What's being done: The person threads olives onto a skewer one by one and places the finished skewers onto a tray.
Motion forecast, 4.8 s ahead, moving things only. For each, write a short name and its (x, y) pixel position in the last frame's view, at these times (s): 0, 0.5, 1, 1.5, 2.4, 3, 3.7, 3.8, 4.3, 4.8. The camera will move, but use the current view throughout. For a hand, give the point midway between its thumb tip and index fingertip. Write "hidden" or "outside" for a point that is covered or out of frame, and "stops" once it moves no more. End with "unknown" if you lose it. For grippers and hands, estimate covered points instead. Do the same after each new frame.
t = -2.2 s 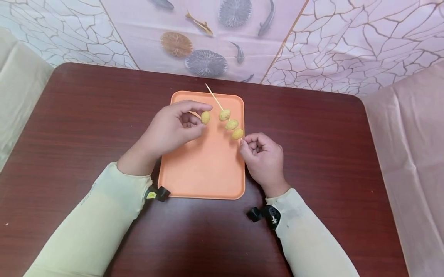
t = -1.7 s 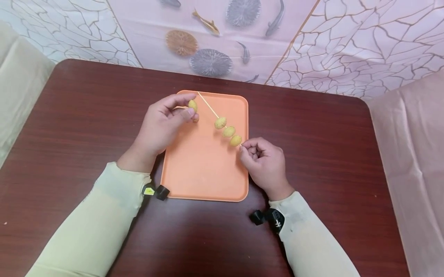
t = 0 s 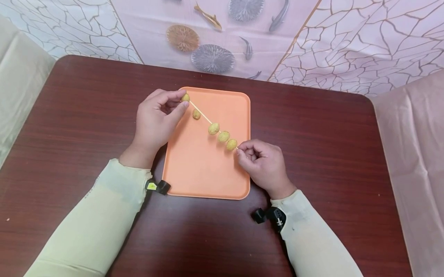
wooden skewer with olives: (214, 129) (214, 128) (215, 127) (215, 127) (216, 126) (216, 126) (219, 122) stops
yellow-green olive: (185, 98) (190, 102) (196, 105) (203, 111) (208, 117) (208, 118) (212, 113) stops
left hand: (192, 98) (197, 102) (202, 106) (209, 113) (215, 119) (215, 120) (206, 116) (205, 115) (203, 116) (201, 117)

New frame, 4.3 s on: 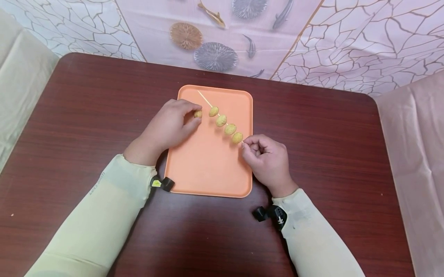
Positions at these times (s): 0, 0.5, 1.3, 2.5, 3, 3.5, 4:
yellow-green olive: (214, 112) (213, 112) (213, 112) (207, 119) stops
yellow-green olive: (198, 114) (196, 117) (193, 100) (187, 95) (190, 95) (188, 97) (188, 98)
left hand: (206, 114) (204, 116) (199, 101) (193, 95) stops

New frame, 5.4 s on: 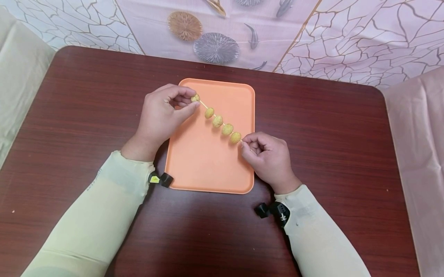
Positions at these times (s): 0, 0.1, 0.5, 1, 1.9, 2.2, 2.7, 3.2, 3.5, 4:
wooden skewer with olives: (218, 121) (218, 121) (218, 120) (218, 121) (215, 121) (215, 124) (214, 129) (224, 125) (237, 117) (237, 117)
yellow-green olive: (209, 112) (209, 112) (210, 113) (209, 112) (208, 114) (208, 116) (208, 121) (219, 117) (233, 109) (235, 108)
yellow-green olive: (195, 99) (196, 98) (199, 100) (201, 103) (200, 106) (200, 108) (202, 112) (214, 108) (231, 100) (234, 99)
left hand: (201, 101) (202, 102) (205, 104) (207, 106) (207, 108) (207, 110) (210, 113) (202, 103) stops
right hand: (247, 144) (247, 144) (247, 144) (247, 144) (246, 143) (245, 148) (241, 159) (247, 157) (252, 150) (249, 150)

